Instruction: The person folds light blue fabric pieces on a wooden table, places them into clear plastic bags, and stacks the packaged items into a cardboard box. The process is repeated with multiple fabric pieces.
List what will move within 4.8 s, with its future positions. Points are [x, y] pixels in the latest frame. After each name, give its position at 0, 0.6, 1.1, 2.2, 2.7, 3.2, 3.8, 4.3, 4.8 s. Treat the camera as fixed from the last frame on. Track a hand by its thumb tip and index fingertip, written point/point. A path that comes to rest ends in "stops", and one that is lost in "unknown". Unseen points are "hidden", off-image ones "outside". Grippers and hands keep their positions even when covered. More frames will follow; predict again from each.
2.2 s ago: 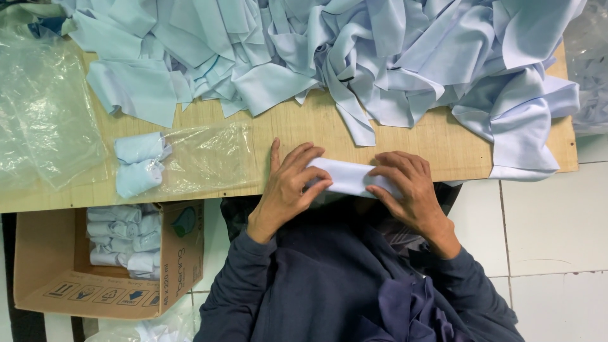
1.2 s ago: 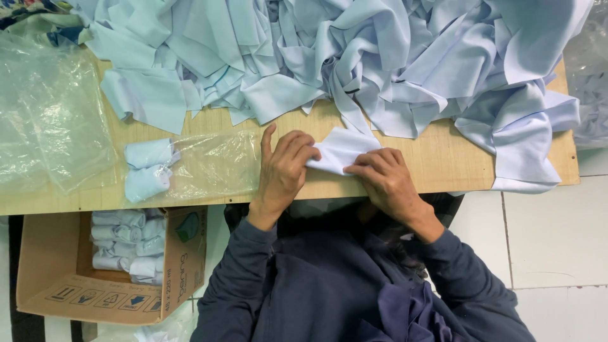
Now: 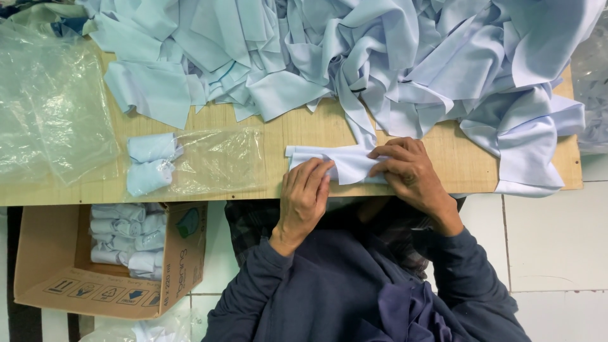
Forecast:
light blue fabric piece: [344, 163] [332, 156] [331, 167] [327, 166] [326, 158] [326, 155] [325, 154] [323, 149] [322, 148]
left hand: [327, 176]/[332, 162] [328, 162]/[325, 147] [321, 203]/[338, 186] [325, 203]/[330, 185] [324, 196]/[325, 186] [318, 181]/[314, 160] [331, 199]/[322, 170] [319, 174]/[314, 161] [313, 163]/[314, 155]
right hand: [385, 169]/[373, 174] [351, 176]/[348, 162] [360, 178]/[352, 166] [358, 195]/[331, 185] [341, 191]/[337, 187] [338, 174]/[339, 157] [340, 184]/[334, 169] [337, 163]/[331, 157] [335, 150]/[331, 147]

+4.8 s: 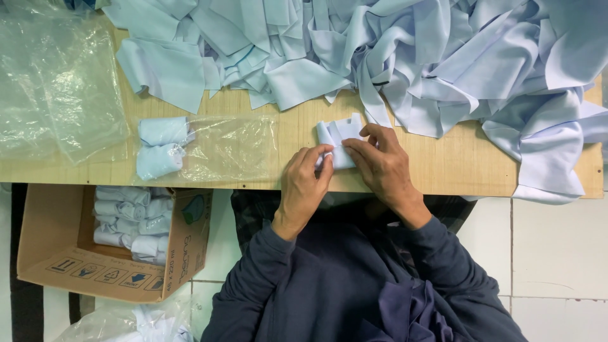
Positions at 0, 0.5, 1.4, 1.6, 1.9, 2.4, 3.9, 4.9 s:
light blue fabric piece: [339, 143] [340, 147] [340, 141] [339, 142] [336, 149] [318, 170] [325, 197] [290, 192]
left hand: [329, 157]/[331, 149] [317, 141]/[323, 133] [311, 145]/[298, 122] [316, 161]/[301, 135] [321, 166]/[305, 136] [332, 176]/[316, 150] [334, 202]/[332, 175] [293, 190]/[284, 166]
right hand: [353, 145]/[348, 142] [346, 170]/[338, 155] [349, 143]/[343, 128] [348, 144]/[344, 127] [349, 153]/[349, 136] [334, 172]/[330, 159] [325, 196]/[324, 177] [298, 192]/[296, 176]

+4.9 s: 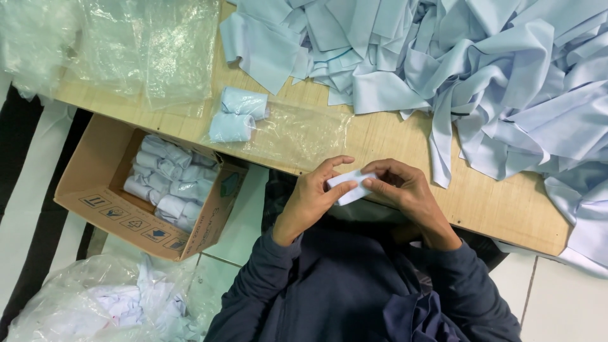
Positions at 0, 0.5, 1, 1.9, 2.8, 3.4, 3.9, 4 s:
light blue fabric piece: [351, 186] [369, 155] [359, 147] [304, 143] [266, 139] [267, 136] [273, 140] [279, 139]
clear plastic bag with fabric rolls: [279, 129] [277, 130] [276, 130] [283, 139] [278, 135] [284, 133] [282, 137] [291, 137]
left hand: [355, 184]/[352, 160] [331, 150]/[324, 146] [327, 148]/[328, 146] [323, 157]/[326, 149] [298, 159]/[291, 129] [305, 153]/[298, 126] [315, 162]/[321, 133] [335, 159]/[343, 135]
right hand: [360, 188]/[361, 173] [382, 153]/[386, 145] [371, 142]/[374, 136] [317, 144]/[318, 136] [282, 146]/[281, 136] [367, 161]/[362, 137] [580, 159]/[598, 144] [579, 157]/[604, 139]

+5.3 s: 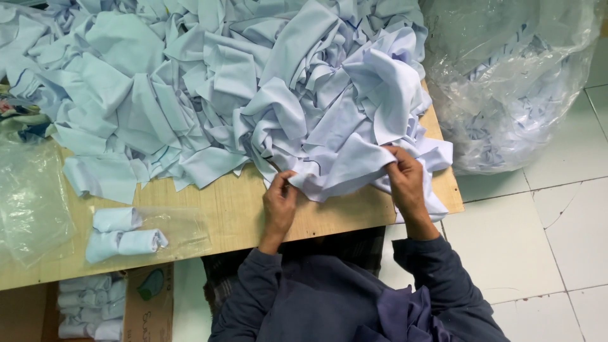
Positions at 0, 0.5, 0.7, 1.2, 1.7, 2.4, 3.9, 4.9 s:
light blue fabric piece: [350, 165] [323, 143] [315, 143] [308, 72] [262, 47] [290, 102] [319, 173] [278, 236]
left hand: [294, 182]/[297, 176] [207, 162]/[210, 169] [193, 137]/[195, 137] [287, 148]/[245, 111] [238, 69]/[205, 53] [256, 113]/[249, 105] [235, 218]/[230, 213] [267, 262]/[269, 203]
right hand: [385, 155]/[378, 151] [428, 118]/[425, 104] [426, 84]/[423, 69] [327, 38]/outside outside [323, 85]/[331, 84] [405, 139]/[403, 128] [286, 221]/[296, 215]

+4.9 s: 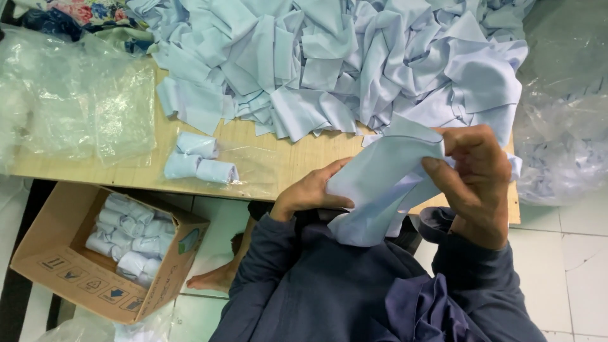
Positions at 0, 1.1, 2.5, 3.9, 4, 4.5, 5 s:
light blue fabric piece: [385, 181] [360, 156] [374, 171] [370, 163] stops
left hand: [353, 207]/[358, 158] [302, 179]/[303, 178] [304, 158]/[301, 144] [313, 172]/[313, 166] [315, 184]/[311, 175] [302, 190]/[300, 187] [302, 183]/[301, 176]
right hand: [426, 158]/[445, 151] [407, 146]/[412, 145] [450, 167]/[460, 161] [382, 171]/[399, 171] [380, 168]/[394, 173] [388, 182]/[398, 170] [400, 187]/[403, 182]

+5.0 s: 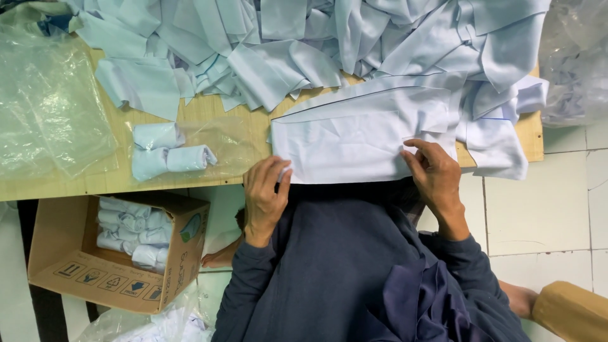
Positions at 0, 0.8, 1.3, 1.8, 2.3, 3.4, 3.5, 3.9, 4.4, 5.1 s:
light blue fabric piece: [366, 133] [351, 140] [330, 138] [358, 133] [356, 131] [359, 146] [361, 147] [362, 149] [361, 147] [368, 139]
left hand: [291, 169]/[288, 162] [272, 137]/[265, 140] [272, 144]/[261, 133] [380, 103]/[369, 105] [307, 138]/[330, 136] [328, 136]/[334, 125] [317, 126]/[325, 116] [335, 126]/[343, 134] [343, 132]/[341, 109] [326, 149]/[329, 142]
right hand: [405, 151]/[408, 145] [378, 138]/[378, 122] [329, 136]/[323, 117] [390, 117]/[391, 95] [388, 116]/[410, 100] [368, 140]/[359, 136] [367, 149]/[360, 141] [376, 150]/[368, 143] [394, 143]/[400, 130] [401, 150]/[403, 147]

